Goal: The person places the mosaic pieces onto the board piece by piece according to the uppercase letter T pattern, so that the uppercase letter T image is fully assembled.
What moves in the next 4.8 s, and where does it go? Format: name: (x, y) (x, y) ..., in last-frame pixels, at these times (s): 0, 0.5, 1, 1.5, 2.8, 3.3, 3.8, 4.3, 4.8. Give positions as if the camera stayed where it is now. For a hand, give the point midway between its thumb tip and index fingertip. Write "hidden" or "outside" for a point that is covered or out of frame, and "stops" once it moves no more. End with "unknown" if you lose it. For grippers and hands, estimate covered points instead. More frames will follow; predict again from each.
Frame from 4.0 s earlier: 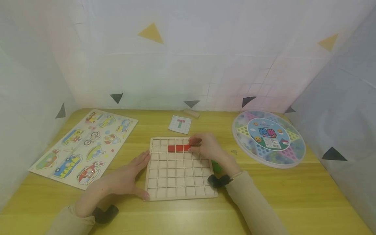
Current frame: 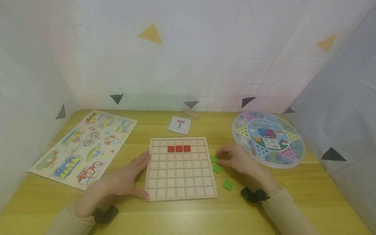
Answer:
green square mosaic tile: (214, 159) (215, 159) (215, 158) (216, 155) (180, 149) (179, 151) (179, 154) stops
right hand: (220, 159) (220, 159) (220, 158) (222, 155) (187, 149) (185, 151) (185, 154) stops

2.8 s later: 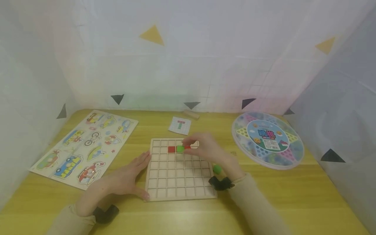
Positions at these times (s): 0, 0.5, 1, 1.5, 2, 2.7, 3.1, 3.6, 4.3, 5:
right hand: (187, 149) (186, 152) (185, 155) (185, 155) (185, 156) (186, 155) (197, 154) (220, 160) (224, 163) (221, 170)

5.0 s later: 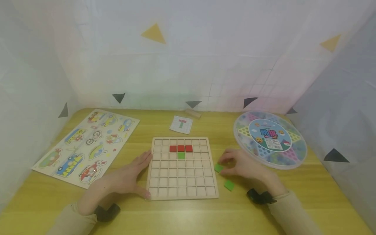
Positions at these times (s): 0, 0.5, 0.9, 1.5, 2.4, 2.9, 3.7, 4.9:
green square mosaic tile: (219, 168) (218, 167) (218, 167) (218, 166) (198, 156) (183, 156) (181, 163) (181, 163)
right hand: (222, 169) (223, 169) (223, 168) (223, 168) (205, 158) (191, 159) (187, 165) (187, 165)

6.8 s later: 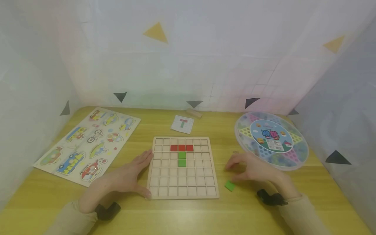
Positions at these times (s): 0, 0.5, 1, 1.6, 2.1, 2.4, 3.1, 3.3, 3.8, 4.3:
green square mosaic tile: (230, 186) (230, 186) (227, 175) (227, 170) (219, 165) (203, 161) (188, 161) (185, 163) (183, 167) (182, 171)
right hand: (232, 175) (234, 184) (232, 177) (232, 172) (226, 167) (210, 163) (195, 163) (191, 166) (188, 170) (188, 173)

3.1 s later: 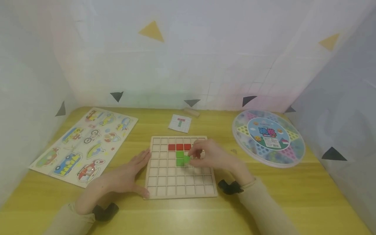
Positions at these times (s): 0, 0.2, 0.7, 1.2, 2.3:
green square mosaic tile: (186, 160) (183, 162) (181, 166) (180, 170) (180, 171)
right hand: (193, 162) (189, 165) (186, 169) stops

